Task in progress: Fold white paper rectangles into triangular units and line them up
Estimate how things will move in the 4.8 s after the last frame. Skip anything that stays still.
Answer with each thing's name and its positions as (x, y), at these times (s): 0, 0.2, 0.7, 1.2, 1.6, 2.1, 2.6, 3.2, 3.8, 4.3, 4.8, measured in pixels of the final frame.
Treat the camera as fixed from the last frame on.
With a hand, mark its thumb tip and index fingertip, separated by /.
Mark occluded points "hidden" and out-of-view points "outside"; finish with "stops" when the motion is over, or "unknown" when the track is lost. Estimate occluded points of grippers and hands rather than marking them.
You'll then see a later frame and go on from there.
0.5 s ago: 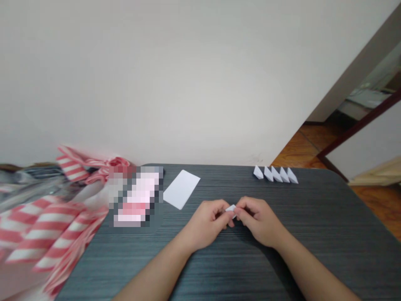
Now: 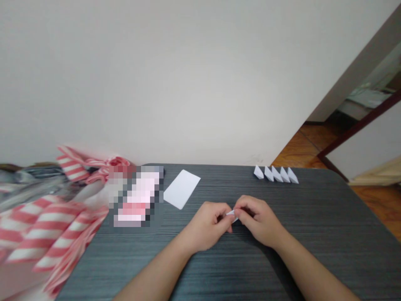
folded white paper boat: (231, 213) (232, 213) (232, 213) (231, 208) (232, 207) (233, 208) (232, 213) (233, 217) (232, 207) (233, 206) (232, 202)
left hand: (236, 216)/(231, 231) (235, 216)/(231, 230) (236, 216)/(231, 230) (234, 211)/(231, 224) (234, 211)/(232, 223) (233, 208)/(232, 223) (233, 207)/(232, 216) (232, 209)/(231, 222) (226, 199)/(228, 205) (225, 201)/(228, 202) (224, 197)/(225, 200)
right hand: (236, 211)/(236, 217) (236, 209)/(238, 217) (236, 209)/(237, 218) (236, 209)/(238, 218) (237, 208)/(241, 219) (238, 208)/(241, 218) (236, 210)/(237, 220) (235, 210)/(238, 220) (241, 206)/(242, 212) (242, 208)/(238, 201) (243, 204)/(241, 208)

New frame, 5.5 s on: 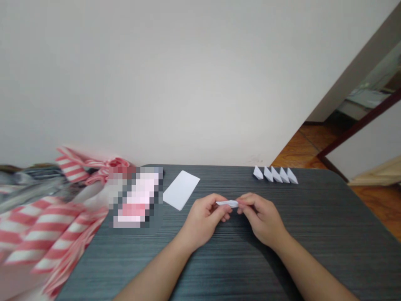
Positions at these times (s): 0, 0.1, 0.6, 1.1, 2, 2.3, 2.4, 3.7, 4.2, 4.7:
left hand: (231, 207)/(231, 208) (230, 206)/(231, 208) (229, 210)/(235, 210) (231, 209)/(234, 213) (232, 210)/(232, 215) stops
right hand: (243, 205)/(240, 211) (243, 205)/(240, 211) (236, 210)/(233, 209) (236, 208)/(234, 213) (235, 210)/(235, 218) (233, 212)/(233, 220) (233, 211)/(235, 221) (236, 208)/(237, 215) (236, 209)/(236, 212) (235, 210)/(237, 217)

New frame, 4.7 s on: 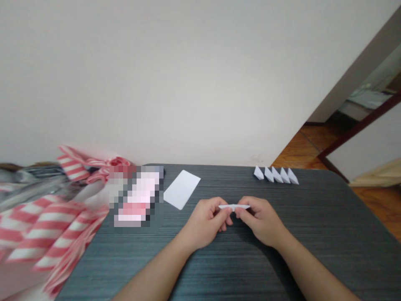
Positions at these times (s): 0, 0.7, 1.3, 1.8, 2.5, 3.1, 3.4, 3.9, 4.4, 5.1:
left hand: (233, 209)/(231, 219) (233, 208)/(231, 217) (229, 203)/(229, 213) (232, 208)/(233, 216) (228, 203)/(230, 214) (226, 200)/(228, 212) (227, 201)/(229, 214) (227, 204)/(230, 205) (229, 207)/(232, 212) (225, 204)/(229, 210)
right hand: (236, 210)/(238, 218) (239, 206)/(240, 215) (239, 207)/(237, 209) (236, 209)/(236, 217) (241, 205)/(240, 215) (243, 201)/(242, 213) (244, 201)/(245, 213) (239, 205)/(236, 207) (237, 207)/(234, 209) (240, 210)/(235, 210)

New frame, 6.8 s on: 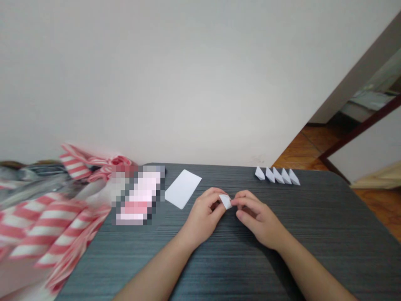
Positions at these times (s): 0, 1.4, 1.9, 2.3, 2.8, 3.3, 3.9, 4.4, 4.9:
left hand: (227, 203)/(232, 203) (229, 204)/(228, 213) (228, 204)/(226, 212) (229, 203)/(230, 208) (226, 205)/(225, 214) (229, 205)/(228, 212) (225, 205)/(228, 210) (226, 207)/(229, 213) (230, 209)/(230, 217)
right hand: (238, 213)/(230, 207) (236, 215)/(229, 210) (236, 214)/(229, 210) (236, 214)/(229, 211) (237, 211)/(229, 209) (237, 213)/(229, 211) (239, 210)/(231, 208) (240, 204)/(238, 203) (238, 205)/(234, 210)

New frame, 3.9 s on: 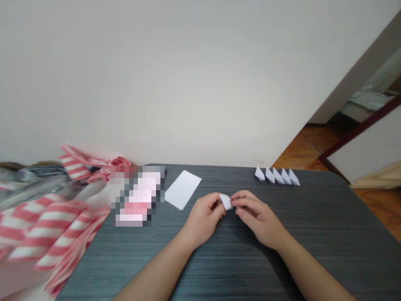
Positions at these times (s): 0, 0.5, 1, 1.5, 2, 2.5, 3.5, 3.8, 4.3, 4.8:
right hand: (238, 210)/(231, 209) (240, 204)/(237, 203) (238, 205)/(234, 210) (238, 206)/(233, 210) (238, 209)/(232, 212) (237, 210)/(230, 211) (236, 212)/(230, 213) (239, 204)/(237, 205) (238, 206)/(234, 209) (239, 205)/(238, 210)

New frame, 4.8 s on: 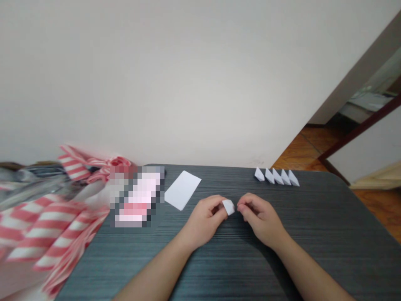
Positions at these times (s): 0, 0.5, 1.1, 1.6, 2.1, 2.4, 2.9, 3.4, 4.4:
folded white paper boat: (229, 207) (227, 204) (227, 205) (226, 205) (225, 202) (232, 209) (235, 199) (230, 201) (283, 166)
left hand: (229, 209)/(231, 215) (227, 207)/(230, 213) (227, 208)/(232, 212) (226, 208)/(231, 213) (227, 205)/(230, 207) (229, 211)/(231, 215) (223, 198)/(223, 190) (224, 198)/(227, 199) (231, 205)/(232, 207)
right hand: (239, 206)/(238, 211) (237, 212)/(228, 211) (236, 215)/(229, 216) (235, 216)/(229, 220) (243, 205)/(238, 202) (238, 211)/(231, 197) (243, 206)/(242, 207) (239, 208)/(236, 212) (292, 177)/(286, 175)

